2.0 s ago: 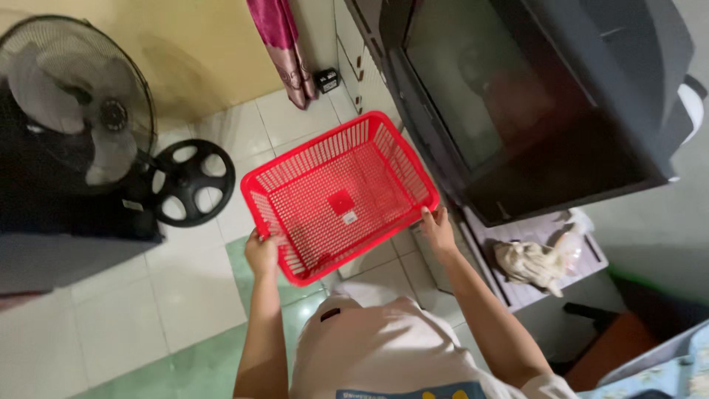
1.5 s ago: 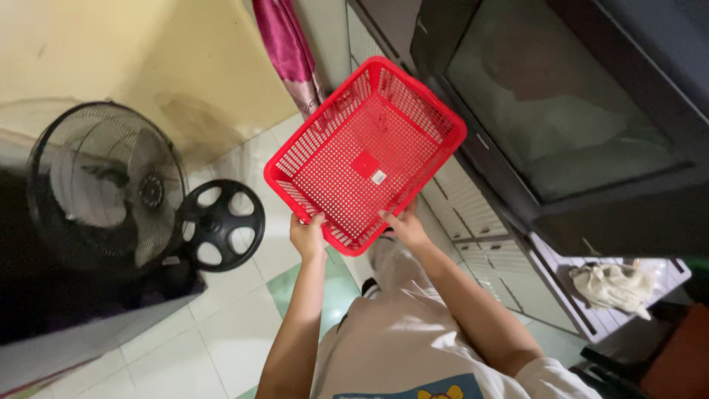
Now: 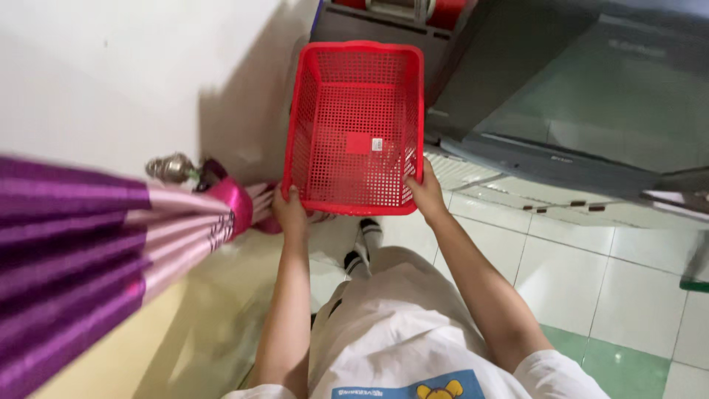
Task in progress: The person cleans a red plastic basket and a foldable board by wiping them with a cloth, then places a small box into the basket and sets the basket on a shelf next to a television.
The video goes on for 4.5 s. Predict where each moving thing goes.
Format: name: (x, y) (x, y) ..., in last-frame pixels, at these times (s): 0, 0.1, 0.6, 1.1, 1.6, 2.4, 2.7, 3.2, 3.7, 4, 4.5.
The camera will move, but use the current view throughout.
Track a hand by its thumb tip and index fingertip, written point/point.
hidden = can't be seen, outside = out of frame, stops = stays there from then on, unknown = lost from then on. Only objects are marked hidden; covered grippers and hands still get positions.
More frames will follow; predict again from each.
red plastic basket: (357, 130) (360, 128) (403, 130) (414, 114) (423, 115) (425, 128) (425, 128) hidden hidden hidden hidden
left hand: (292, 185)/(289, 177) (296, 184)/(290, 173) (334, 167)/(330, 157) (355, 161)/(343, 146) (396, 166)/(390, 137) (604, 263)/(625, 256) (706, 328)/outside outside outside outside outside
right hand: (405, 177)/(412, 154) (406, 181)/(414, 157) (430, 189)/(443, 171) (438, 186)/(442, 176) (446, 208)/(456, 204) (598, 296)/(611, 296) (698, 362)/outside outside outside outside outside

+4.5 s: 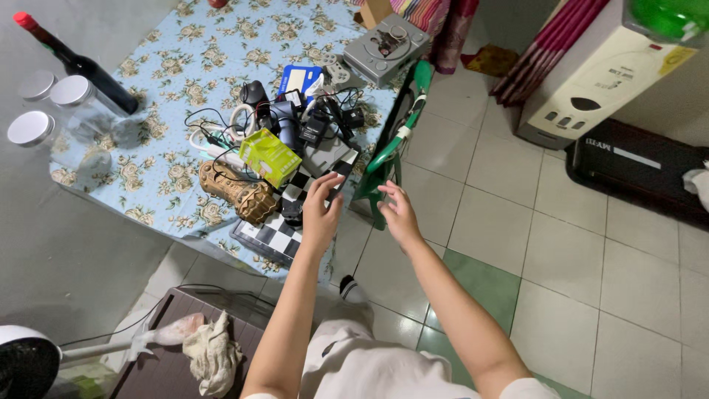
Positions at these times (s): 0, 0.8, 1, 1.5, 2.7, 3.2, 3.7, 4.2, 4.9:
lime green light bulb box: (269, 156) (269, 156) (269, 156) (318, 139) (375, 50) (378, 56) (367, 67) (334, 176) outside
small black gadget: (292, 207) (292, 207) (292, 207) (292, 207) (336, 86) (344, 67) (348, 58) (348, 58) hidden
left hand: (340, 197)/(341, 181) (292, 193)/(287, 184) (302, 193)/(293, 185) (304, 212)/(300, 190) (349, 93)/(328, 80) (350, 81)/(336, 62) (350, 78)/(320, 64) (328, 181)/(299, 171) outside
right hand: (380, 204)/(380, 189) (344, 163)/(337, 152) (338, 161)/(332, 145) (326, 149)/(327, 114) (383, 71)/(397, 48) (382, 80)/(393, 57) (385, 72)/(375, 58) (349, 171)/(329, 149) outside

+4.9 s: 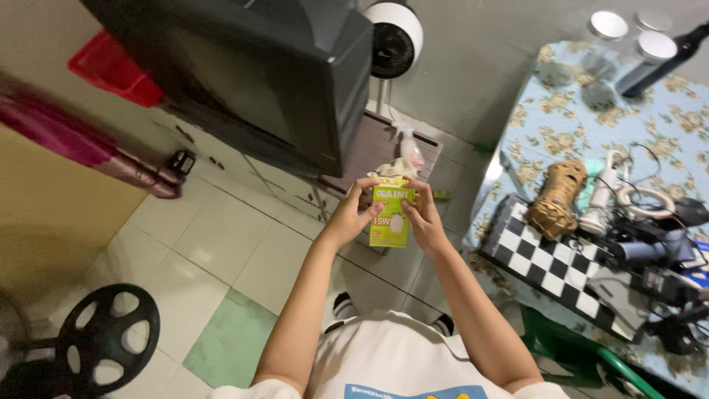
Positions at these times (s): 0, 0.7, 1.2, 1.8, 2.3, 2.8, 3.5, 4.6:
lime green light bulb box: (391, 212) (219, 216) (159, 170) (115, 49) (116, 4) outside outside (93, 12)
left hand: (383, 205)/(380, 182) (241, 233)/(203, 216) (198, 192)/(161, 177) (144, 74)/(148, 65) (120, 27)/(145, 25) (131, 29)/(152, 18) (126, 14)/(149, 4) (135, 51)/(122, 41)
right hand: (403, 202)/(405, 187) (267, 202)/(267, 185) (248, 166)/(250, 152) (202, 41)/(209, 31) (174, 11)/outside outside outside (156, 48)/(154, 33)

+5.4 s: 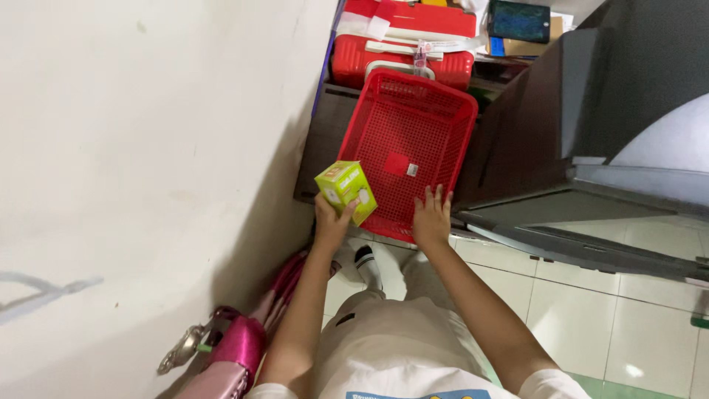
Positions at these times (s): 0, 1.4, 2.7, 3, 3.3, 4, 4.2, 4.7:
red plastic basket: (405, 156) (407, 230) (407, 230) (407, 230) (407, 230) hidden hidden hidden
lime green light bulb box: (347, 191) (316, 213) (387, 293) (387, 293) hidden hidden hidden hidden
left hand: (355, 203)/(328, 189) (316, 232)/(308, 223) (499, 327)/(497, 301) (560, 373)/(568, 344) outside/(609, 377) (598, 330)/(614, 306) (585, 320)/(604, 304) outside
right hand: (416, 223)/(419, 197) (330, 224)/(329, 201) (531, 336)/(543, 321) (589, 381)/(602, 368) outside (630, 374)/(637, 365) (638, 368)/(642, 357) outside

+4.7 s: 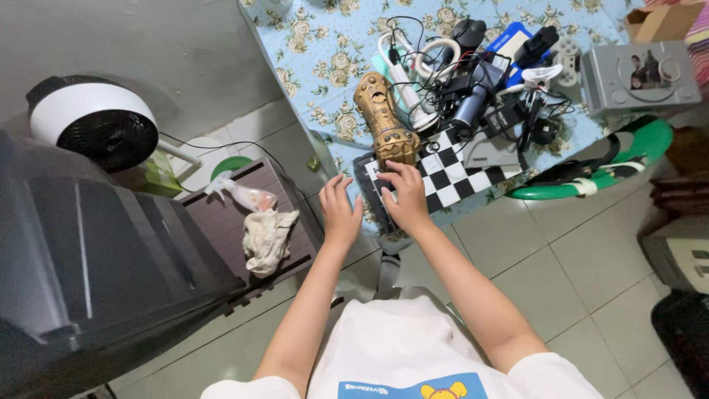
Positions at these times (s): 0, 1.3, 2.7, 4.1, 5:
folding chessboard: (441, 175) (441, 175) (450, 161) (445, 158) (445, 158)
clear spray bottle: (244, 194) (244, 194) (244, 194) (265, 173) (404, 162)
blue-grey hair dryer: (474, 102) (472, 94) (476, 33) stops
flat grey device: (491, 151) (484, 136) (489, 76) stops
left hand: (360, 199)/(349, 179) (452, 148)/(451, 126) (404, 147)/(398, 142) (284, 241)/(259, 225) (365, 188)/(352, 175)
right hand: (384, 190)/(380, 176) (463, 152)/(472, 121) (437, 129)/(443, 99) (273, 197)/(281, 173) (396, 156)/(390, 127)

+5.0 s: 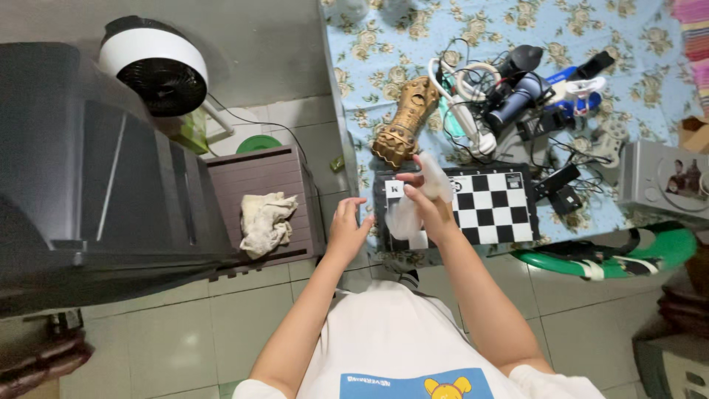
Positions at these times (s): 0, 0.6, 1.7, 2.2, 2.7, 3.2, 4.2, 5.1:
clear spray bottle: (417, 202) (463, 260) (518, 285) (484, 271) (440, 265) (342, 198) (423, 146) (438, 137)
cream cloth: (267, 223) (267, 223) (267, 223) (267, 223) (267, 223) (256, 226) (335, 173) (456, 211)
left hand: (371, 219)/(363, 202) (382, 231)/(371, 212) (428, 246)/(446, 229) (395, 236)/(407, 217) (347, 241)/(349, 221) (294, 221)/(289, 208) (335, 192)/(331, 175) (421, 245)/(426, 221)
right hand: (410, 193)/(411, 165) (425, 242)/(432, 239) (506, 244)/(502, 241) (473, 242)/(467, 231) (420, 234)/(418, 237) (340, 186)/(339, 180) (424, 142)/(428, 136) (461, 197)/(465, 175)

